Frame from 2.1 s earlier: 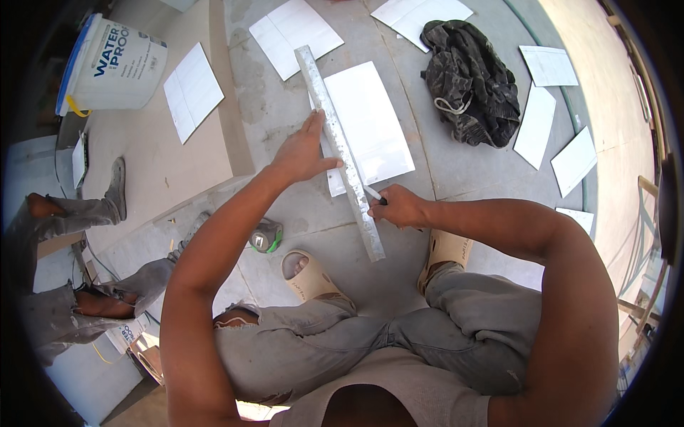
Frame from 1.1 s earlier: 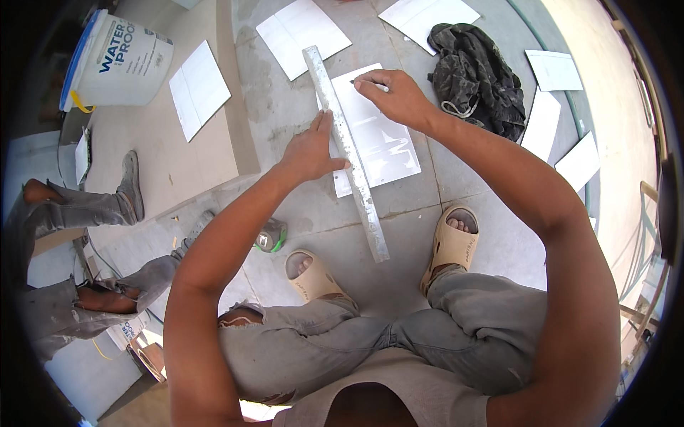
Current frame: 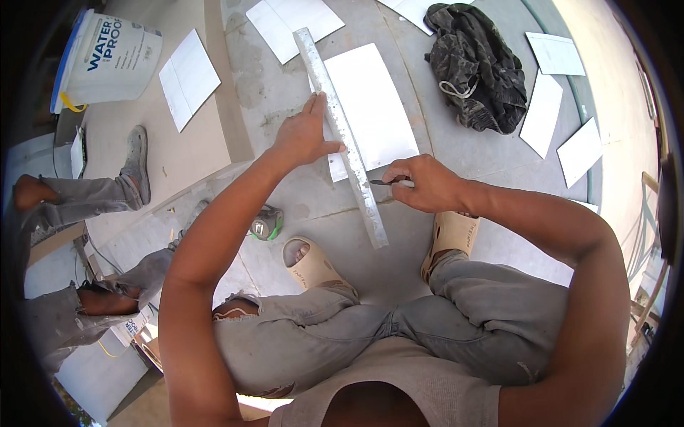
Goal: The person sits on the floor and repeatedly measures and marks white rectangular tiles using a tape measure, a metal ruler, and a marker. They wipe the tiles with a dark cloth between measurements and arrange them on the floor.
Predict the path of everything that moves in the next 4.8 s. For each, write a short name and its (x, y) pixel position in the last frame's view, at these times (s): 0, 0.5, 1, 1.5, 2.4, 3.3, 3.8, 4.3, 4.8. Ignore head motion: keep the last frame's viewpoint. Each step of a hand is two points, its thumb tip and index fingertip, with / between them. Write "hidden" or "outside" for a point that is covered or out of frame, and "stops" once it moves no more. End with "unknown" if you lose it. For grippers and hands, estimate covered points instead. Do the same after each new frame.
long metal ruler: (343, 136) (336, 134) (292, 143) (286, 137) stops
black and white marker: (391, 183) (415, 148) (405, 134) (391, 148) (400, 116) outside outside outside hidden
left hand: (339, 150)/(318, 95) (336, 119)/(304, 95) (313, 138)/(297, 114) (367, 160)/(354, 165) (370, 154)/(367, 159) (233, 347)/(228, 315) (328, 411)/(315, 398) outside outside
right hand: (397, 188)/(388, 178) (416, 156)/(404, 147) (400, 143)/(408, 142) (399, 144)/(404, 133) (406, 86)/(411, 102) (539, 314)/(536, 275) (497, 373)/(505, 362) (466, 406)/(467, 384) outside

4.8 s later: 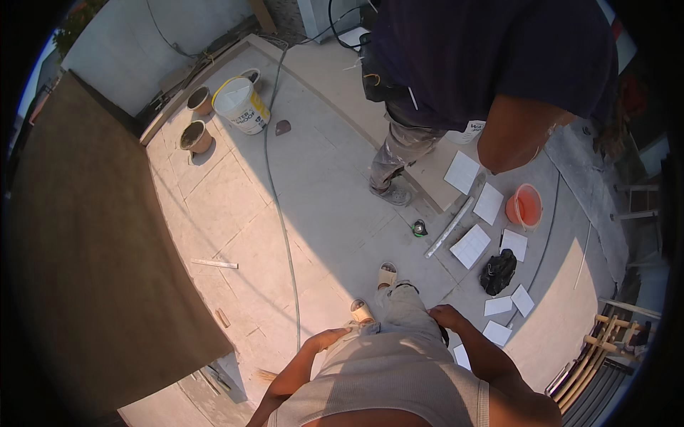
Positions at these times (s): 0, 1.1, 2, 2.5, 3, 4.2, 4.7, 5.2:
left hand: (349, 328)/(349, 335) (276, 178)/(271, 182) (299, 54)/(298, 62) (346, 34)/(346, 42) (397, 23)/(393, 30) (463, 16)/(458, 19) (481, 14)/(478, 16) (519, 11)/(514, 13)
right hand: (427, 312)/(429, 317) (363, 203)/(365, 211) (328, 101)/(329, 109) (319, 97)/(316, 99) (436, 75)/(433, 80) (523, 42)/(522, 47) (524, 33)/(523, 36) (540, 41)/(540, 44)

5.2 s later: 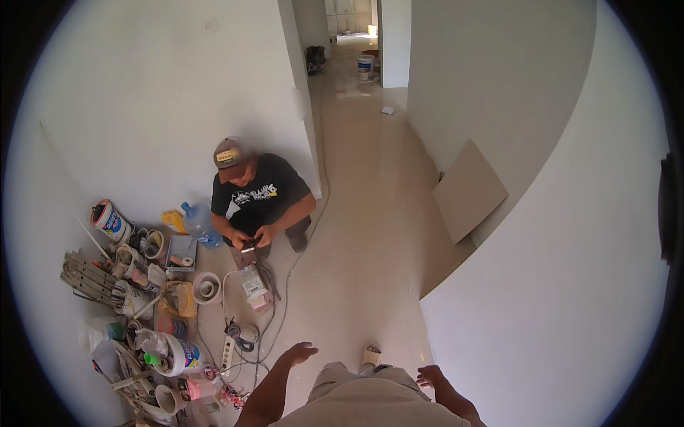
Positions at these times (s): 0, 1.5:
left hand: (321, 349)/(314, 344) (344, 162)/(344, 169)
right hand: (420, 374)/(420, 373) (400, 111)/(400, 115)

